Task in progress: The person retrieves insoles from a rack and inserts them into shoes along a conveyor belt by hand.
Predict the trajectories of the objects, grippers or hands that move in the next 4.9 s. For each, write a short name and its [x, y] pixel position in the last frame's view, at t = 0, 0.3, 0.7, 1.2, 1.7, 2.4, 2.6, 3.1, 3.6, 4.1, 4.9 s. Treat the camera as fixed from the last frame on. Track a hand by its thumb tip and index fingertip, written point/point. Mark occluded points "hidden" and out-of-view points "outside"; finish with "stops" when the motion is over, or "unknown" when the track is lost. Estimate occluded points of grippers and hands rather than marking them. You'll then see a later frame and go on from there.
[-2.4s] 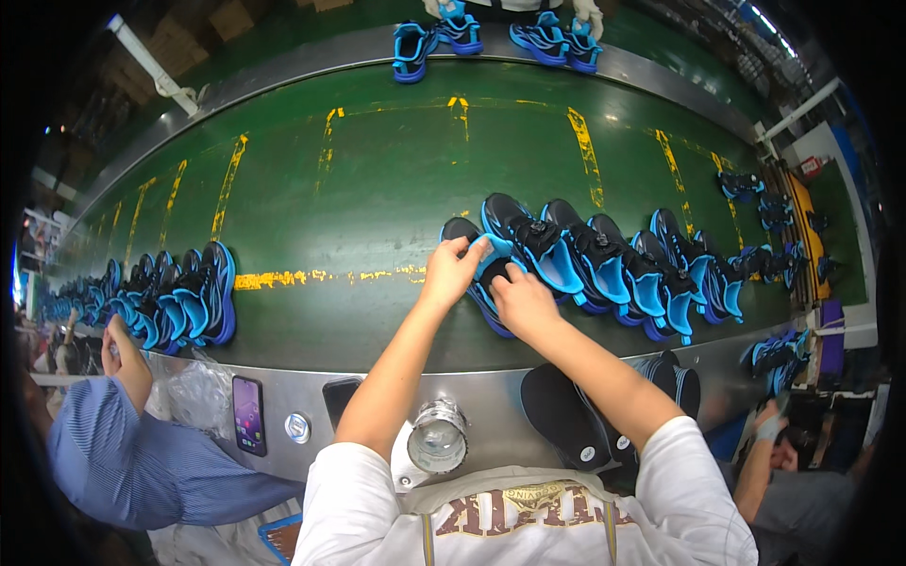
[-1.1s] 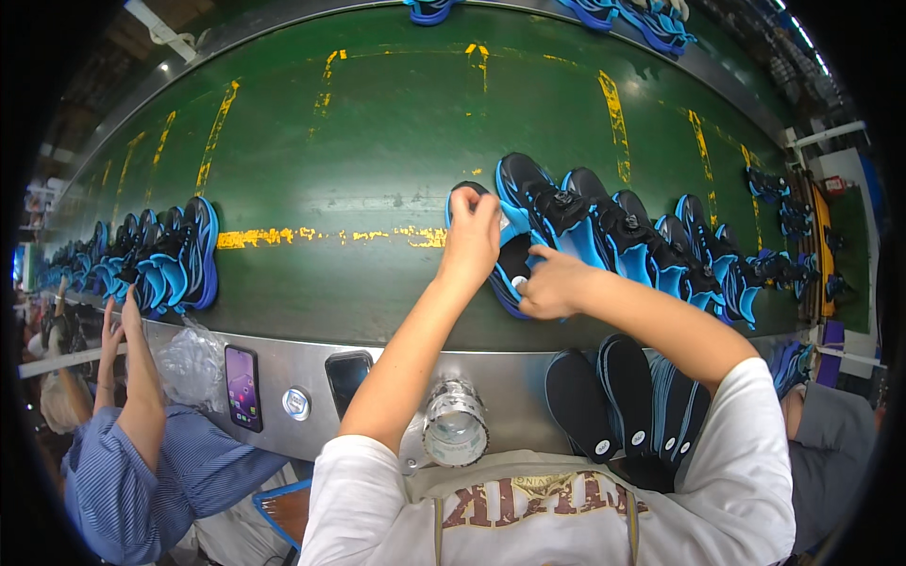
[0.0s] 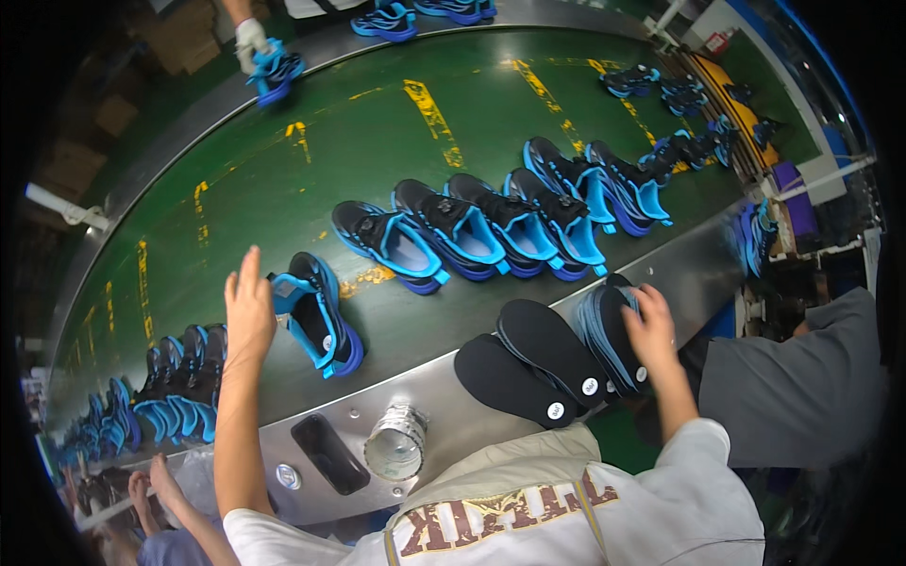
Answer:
black and blue sneaker: [389, 248] [389, 248] [397, 260] [405, 280] [411, 275] [414, 274] [414, 276] [420, 276] [424, 277] [371, 284] [371, 279]
black insole with blue underside: [626, 328] [657, 319] [659, 237] [422, 297] [427, 275] [433, 277] [434, 278] [433, 279] [450, 289] [370, 298] [381, 291]
black insole with blue underside: hidden hidden hidden hidden hidden hidden hidden hidden hidden [690, 301] [678, 252]
left hand: [256, 280]/[256, 278] [354, 238]/[332, 226] [386, 222]/[372, 228] [392, 238]/[384, 260] [401, 252]/[398, 267] [399, 251]/[394, 277] [397, 254]/[392, 276] [391, 252]/[377, 249] [430, 292]/[417, 282] [342, 282]/[337, 274] [466, 222]/[437, 206]
right hand: [643, 328]/[649, 309] [660, 357]/[669, 347] [648, 267]/[644, 262] [438, 304]/[444, 302] [441, 289]/[445, 287] [442, 282]/[444, 279] [443, 287]/[445, 282] [454, 301]/[454, 292] [491, 331]/[487, 318] [463, 336]/[454, 311] [684, 275]/[691, 251]

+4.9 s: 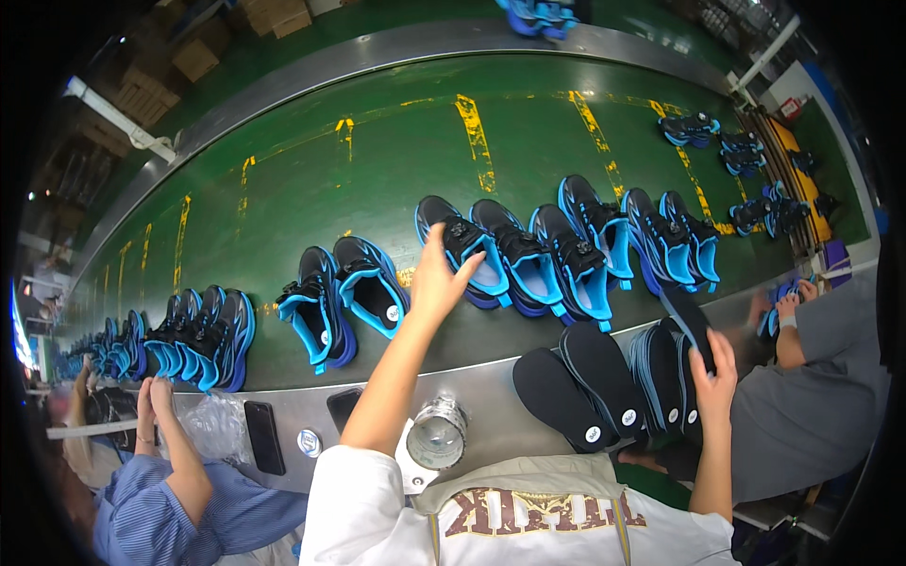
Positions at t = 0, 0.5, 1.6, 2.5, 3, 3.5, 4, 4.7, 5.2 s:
black and blue sneaker: [463, 252] [467, 277] [470, 283] [477, 285] [472, 280] [463, 276] stops
black and blue sneaker: [517, 258] [517, 258] [517, 258] [517, 258] [517, 258] [517, 258] [520, 261] [530, 277] [529, 277]
black and blue sneaker: [571, 265] [571, 265] [571, 265] [571, 265] [576, 264] [575, 235] stops
black and blue sneaker: [595, 229] [595, 229] [595, 229] [595, 229] [605, 228] [612, 221] stops
black insole with blue underside: [688, 323] [477, 286] [481, 287] [500, 310] [483, 291] [473, 290] stops
black insole with blue underside: hidden hidden hidden hidden hidden hidden [724, 359] [570, 297] [554, 281]
left hand: [478, 249]/[453, 227] [458, 239]/[461, 261] [459, 249]/[461, 268] [481, 307]/[476, 298] [446, 283]/[446, 271] [424, 277]/[427, 291] [528, 260]/[517, 233] [531, 241]/[517, 260] [537, 249]/[524, 263]
right hand: [690, 348]/[704, 324] [490, 300]/[492, 294] [496, 305]/[497, 299] [523, 364]/[521, 352] [594, 316]/[578, 271] [694, 294]/[703, 270] [727, 382]/[737, 367] [577, 312]/[585, 316] [557, 303]/[556, 290]

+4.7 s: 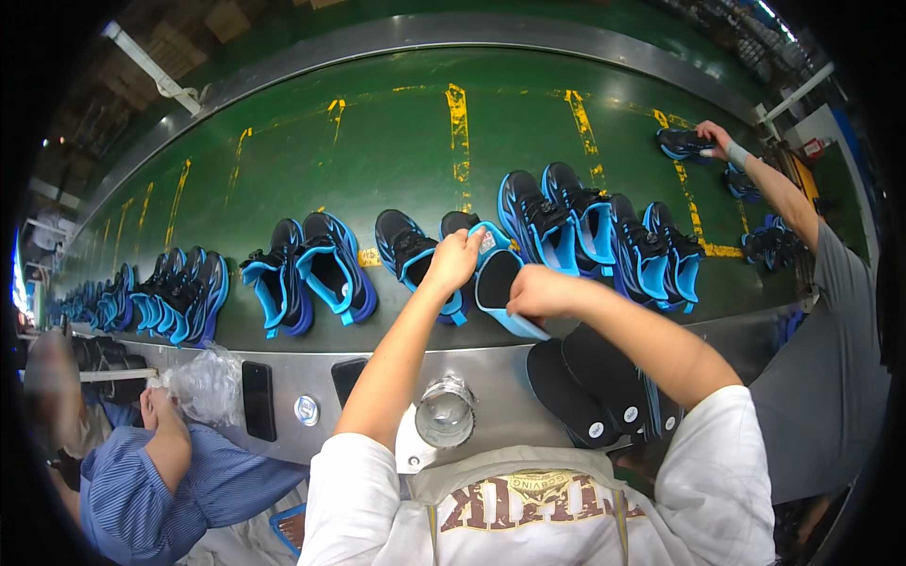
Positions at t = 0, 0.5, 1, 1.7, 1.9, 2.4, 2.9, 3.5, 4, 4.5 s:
black and blue sneaker: [538, 226] [538, 226] [538, 226] [538, 226] [538, 226] [538, 226] [538, 226] [538, 226] [539, 233] [543, 255]
black insole with blue underside: [501, 287] [498, 271] [498, 273] [500, 277] [500, 276] [502, 275] [496, 283] [492, 271] stops
left hand: [486, 228]/[474, 247] [492, 237]/[481, 250] [489, 230]/[479, 257] [492, 236]/[482, 250] [493, 232]/[477, 225] [491, 262]/[483, 249] [471, 266]/[458, 256] [447, 217]/[443, 230] [548, 198]/[527, 202] [546, 218]/[526, 216]
right hand: [521, 306]/[530, 311] [509, 295]/[510, 282] [509, 294]/[509, 290] [520, 304]/[517, 299] [513, 298]/[512, 297] [514, 324]/[513, 303] [505, 330]/[502, 314] [693, 387]/[705, 374] [694, 397]/[709, 391] [641, 416]/[650, 397]

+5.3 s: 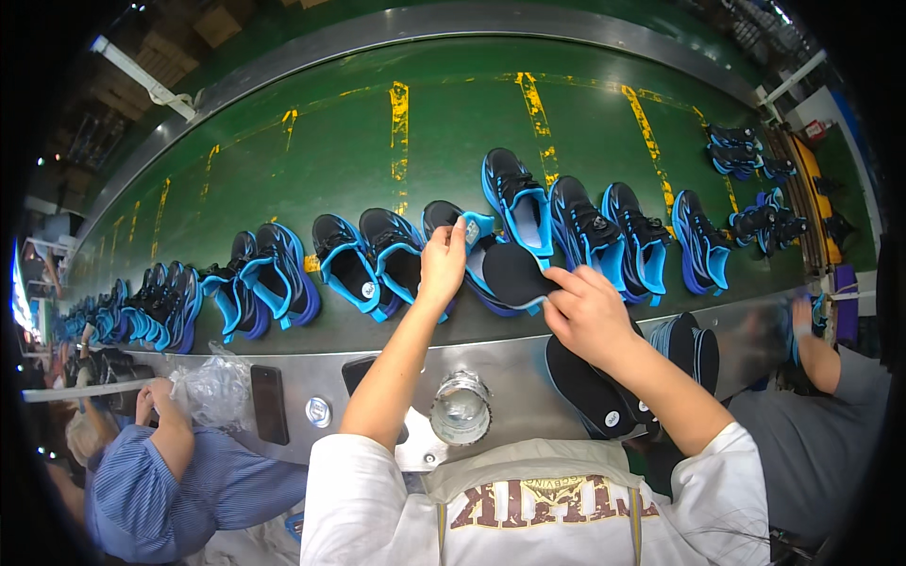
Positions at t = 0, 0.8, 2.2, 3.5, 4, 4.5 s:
black and blue sneaker: [518, 207] [518, 207] [518, 207] [518, 207] [518, 207] [560, 233]
black and blue sneaker: [586, 233] [586, 233] [586, 233] [591, 218] [611, 204] [611, 204]
black and blue sneaker: [636, 241] [636, 241] [636, 241] [638, 210] [652, 202] [652, 202]
black insole with blue underside: [515, 276] [488, 262] [495, 275] stops
black insole with blue underside: [606, 363] [606, 363] [606, 363] [606, 363] [672, 344] [701, 271]
left hand: [463, 220]/[459, 233] [464, 223]/[463, 236] [456, 229]/[448, 232] [438, 221]/[442, 236] [524, 196]/[501, 166] [560, 195]/[537, 212]
right hand: [545, 302]/[551, 301] [502, 283]/[503, 278] [480, 289]/[482, 280] [630, 228]/[641, 221] [662, 397]/[679, 366] [684, 293]/[683, 292]

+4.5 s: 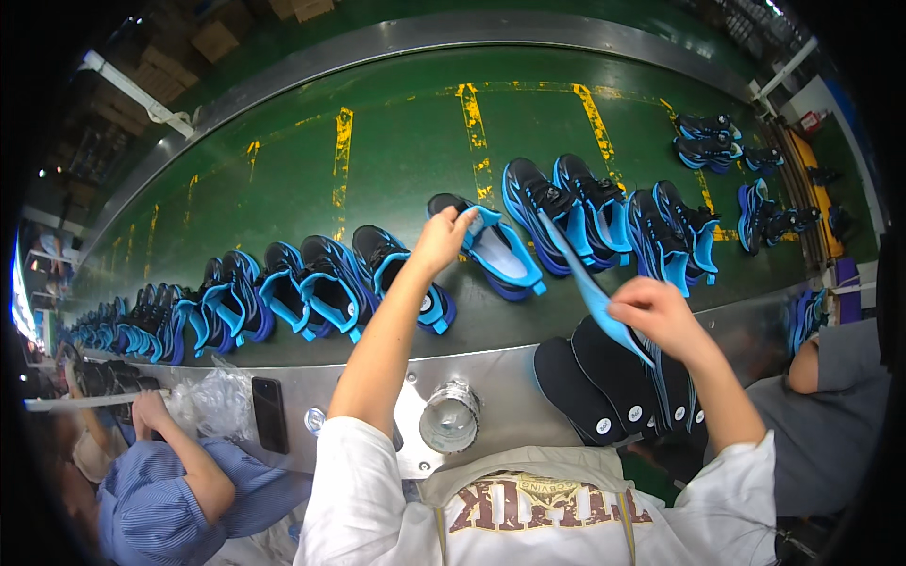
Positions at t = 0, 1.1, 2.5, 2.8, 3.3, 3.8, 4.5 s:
black and blue sneaker: [486, 248] [504, 256] [506, 247] [522, 261] [488, 250] stops
black and blue sneaker: [544, 214] [544, 214] [544, 214] [544, 214] [544, 214] [548, 214] [554, 251]
black insole with blue underside: [592, 290] [520, 264] [520, 264] [538, 285] [495, 265] stops
black insole with blue underside: hidden hidden hidden hidden hidden [628, 368] [607, 257]
left hand: [480, 210]/[463, 228] [502, 221]/[499, 242] [510, 252]/[498, 228] [512, 278]/[512, 268] [434, 211]/[435, 218] [569, 211]/[544, 183] [556, 217]/[545, 243]
right hand: [605, 310]/[608, 308] [538, 289]/[539, 284] [535, 305]/[540, 288] [551, 346]/[550, 328] [575, 368]/[577, 346] [623, 420]/[639, 403] [605, 278]/[609, 278]

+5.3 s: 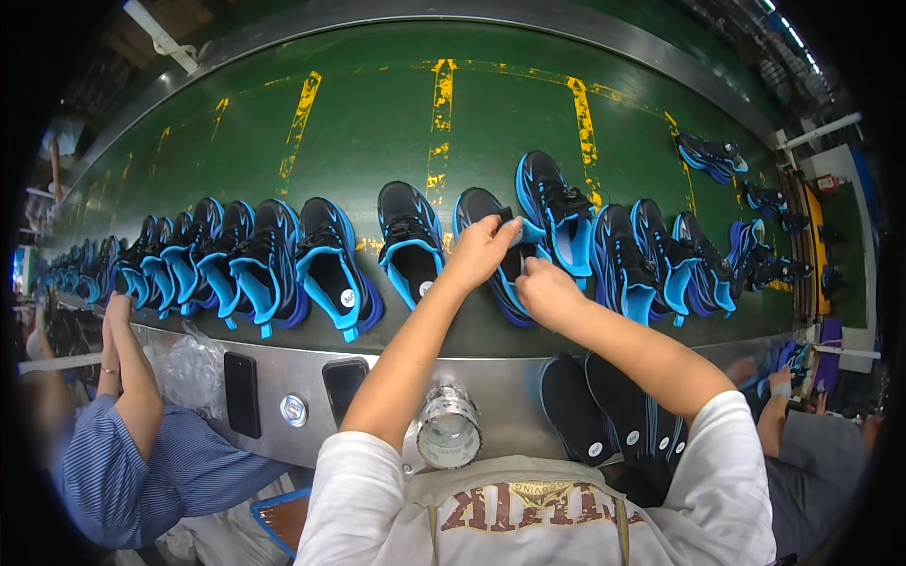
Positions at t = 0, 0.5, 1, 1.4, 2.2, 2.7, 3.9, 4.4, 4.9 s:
black and blue sneaker: [555, 214] [555, 214] [555, 214] [555, 214] [555, 214] [551, 220] [557, 267] [560, 263] [553, 264]
black insole with blue underside: [512, 266] [512, 265] [516, 277] [527, 286] [533, 277] stops
black insole with blue underside: [620, 400] [620, 400] [620, 400] [620, 400] [646, 377] [679, 369] [602, 283] [607, 290] [591, 275]
left hand: [516, 222]/[497, 244] [509, 218]/[492, 239] [506, 242]/[497, 220] [504, 275]/[505, 268] [430, 179]/[434, 196] [568, 210]/[549, 181] [568, 238]/[534, 250] [573, 235]/[556, 243] [567, 236]/[548, 254]
right hand: [521, 288]/[520, 286] [525, 290]/[523, 282] [509, 317]/[533, 317] [534, 356]/[536, 339] [629, 419]/[645, 386] [689, 392]/[697, 373] [588, 308]/[582, 304] [577, 309]/[586, 296] [567, 292]/[567, 289]

